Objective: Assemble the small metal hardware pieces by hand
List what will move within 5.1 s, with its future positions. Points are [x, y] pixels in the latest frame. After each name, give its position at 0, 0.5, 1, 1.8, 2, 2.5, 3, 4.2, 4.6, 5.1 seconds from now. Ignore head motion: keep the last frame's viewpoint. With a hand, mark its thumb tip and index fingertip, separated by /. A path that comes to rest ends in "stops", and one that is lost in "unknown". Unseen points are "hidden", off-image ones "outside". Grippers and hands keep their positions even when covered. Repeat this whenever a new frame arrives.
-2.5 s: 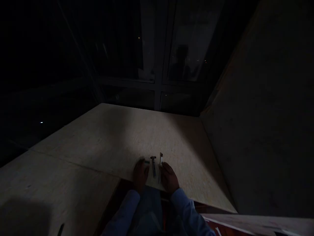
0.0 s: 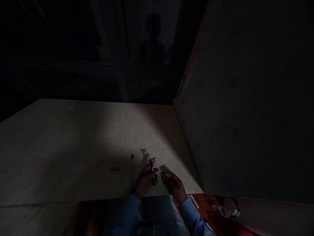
dark razor handle: [153, 173] [152, 176] [153, 176] [154, 184] [154, 184] [154, 182] [155, 178] [160, 178] [157, 179] [151, 176]
razor blade cartridge: [152, 159] [154, 162] [157, 167] [159, 175] [160, 175] [164, 172] [175, 172] [178, 173] [178, 174] [175, 176]
left hand: [155, 174]/[154, 163] [153, 173]/[155, 166] [152, 171]/[157, 171] [156, 176]/[155, 186] [156, 177]/[156, 186] [155, 177]/[157, 184] [155, 174]/[158, 172] [162, 170]/[160, 169] [159, 171]/[158, 170] [153, 169]/[152, 170]
right hand: [168, 178]/[164, 175] [166, 178]/[165, 174] [165, 177]/[164, 170] [160, 182]/[157, 171] [161, 183]/[158, 171] [166, 178]/[163, 168] [174, 177]/[175, 169] [177, 177]/[178, 170] [176, 178]/[177, 170] [173, 180]/[174, 171]

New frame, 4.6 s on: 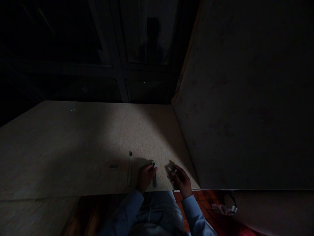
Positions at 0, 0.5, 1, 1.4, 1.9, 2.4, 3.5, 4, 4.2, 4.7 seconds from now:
dark razor handle: [155, 176] [149, 173] stops
razor blade cartridge: [175, 170] [172, 172] [165, 172] [152, 169] [146, 182] [143, 193] [148, 187] [150, 190] [148, 189] [151, 191]
white toothbrush with dark bristles: [130, 168] [130, 168] [130, 168] [130, 168] [130, 168] [127, 169] [126, 189] [138, 195] [140, 194] [145, 201]
left hand: [157, 168]/[155, 167] [150, 166]/[150, 167] [142, 170]/[143, 167] [132, 169]/[131, 167] [133, 186]/[137, 172] [125, 181]/[128, 173] [116, 189]/[130, 191] [130, 207]/[138, 204] [135, 204]/[142, 203] [142, 210]/[146, 211]
right hand: [173, 174]/[175, 167] [170, 176]/[171, 168] [162, 178]/[165, 168] [150, 176]/[152, 165] [143, 191]/[147, 177] [151, 197]/[139, 194] [153, 193]/[145, 182] [152, 198]/[147, 182] [151, 197]/[145, 182] [153, 200]/[147, 183]

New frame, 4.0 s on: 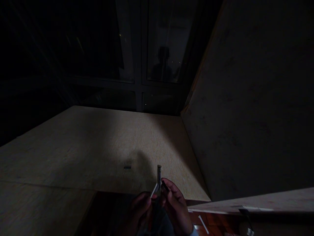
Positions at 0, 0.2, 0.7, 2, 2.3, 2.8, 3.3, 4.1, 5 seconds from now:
razor blade cartridge: [165, 186] [164, 184] [167, 186] [166, 192] [163, 190] [165, 190] [166, 191] [166, 192] [169, 196]
white toothbrush with dark bristles: [153, 193] [155, 192] [159, 198] [157, 195] [161, 202] [155, 194] [161, 205] [162, 206] [156, 197]
left hand: [149, 198]/[152, 201] [154, 195]/[156, 201] [160, 200]/[161, 206] [157, 196]/[159, 205] [162, 201]/[160, 215] [155, 195]/[156, 203] [162, 205]/[162, 216] [163, 205]/[161, 216] [157, 196]/[157, 205]
right hand: [168, 193]/[163, 180] [168, 191]/[161, 178] [170, 193]/[163, 179] [171, 197]/[161, 184] [169, 197]/[160, 184] [171, 197]/[162, 184] [169, 200]/[163, 185] [170, 200]/[163, 186] [176, 203]/[165, 188]

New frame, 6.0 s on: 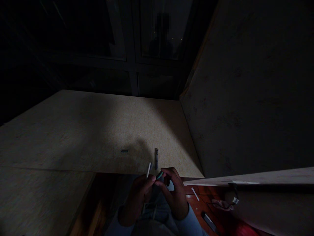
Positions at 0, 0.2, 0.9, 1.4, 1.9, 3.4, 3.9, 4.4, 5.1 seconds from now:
razor blade cartridge: [159, 175] [157, 176] [157, 189] [163, 181] [165, 174] [170, 146] stops
white toothbrush with dark bristles: [148, 175] [145, 173] [150, 177] [151, 176] [160, 176] [141, 147] [144, 148] [147, 150] [148, 149]
left hand: [155, 178]/[152, 187] [153, 174]/[148, 185] [156, 180]/[159, 184] [152, 176]/[156, 189] [158, 175]/[159, 194] [142, 147]/[143, 149] unknown
right hand: [157, 182]/[160, 171] [163, 180]/[161, 175] [155, 202]/[155, 181] [164, 191]/[163, 173] [167, 180]/[163, 166] [169, 148]/[170, 146] stops

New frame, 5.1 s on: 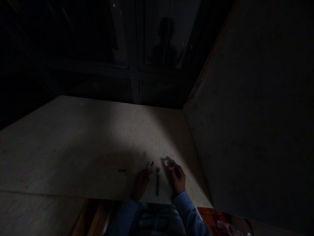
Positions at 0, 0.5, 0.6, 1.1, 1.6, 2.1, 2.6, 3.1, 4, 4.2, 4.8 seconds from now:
razor blade cartridge: [172, 166] [167, 171] [165, 172] [165, 175] [163, 180] [164, 178] [164, 179] [163, 181] [164, 180] [163, 181] [163, 176]
white toothbrush with dark bristles: [149, 170] [150, 174] [149, 173] [154, 179] [157, 181] [160, 183] [160, 183] [158, 181] [158, 181] [157, 181] [149, 181]
left hand: [150, 171]/[151, 173] [151, 175]/[152, 174] [150, 177]/[150, 170] [153, 183]/[155, 180] [157, 185]/[158, 183] [160, 187]/[161, 183] [159, 186]/[162, 182] [157, 183]/[160, 183] [157, 183]/[160, 183] [156, 183]/[159, 184] [149, 182]/[152, 184]
right hand: [170, 168]/[171, 164] [166, 175]/[166, 167] [165, 178]/[166, 169] [168, 179]/[165, 169] [166, 183]/[161, 173] [166, 182]/[162, 172] [167, 182]/[162, 172] [166, 185]/[162, 174] [166, 184]/[161, 173] [167, 185]/[162, 174] [166, 182]/[163, 170]

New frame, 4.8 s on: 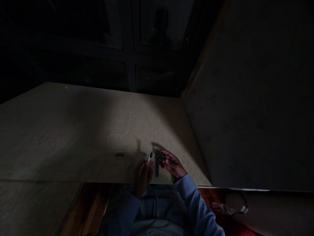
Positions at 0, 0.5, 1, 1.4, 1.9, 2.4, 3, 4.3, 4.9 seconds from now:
white toothbrush with dark bristles: [148, 162] [147, 159] [143, 159] [143, 152] [143, 153] [143, 154] [142, 158] stops
left hand: [148, 162]/[151, 166] [149, 160]/[150, 160] [145, 158]/[145, 158] [144, 154]/[143, 149] [144, 154]/[144, 153] [144, 156]/[144, 157] stops
right hand: [165, 162]/[162, 152] [168, 162]/[164, 154] [167, 163]/[164, 153] [166, 161]/[163, 152] [166, 162]/[163, 153] [167, 160]/[164, 153] [166, 160]/[163, 153] [166, 164]/[168, 156] [162, 168]/[164, 160]

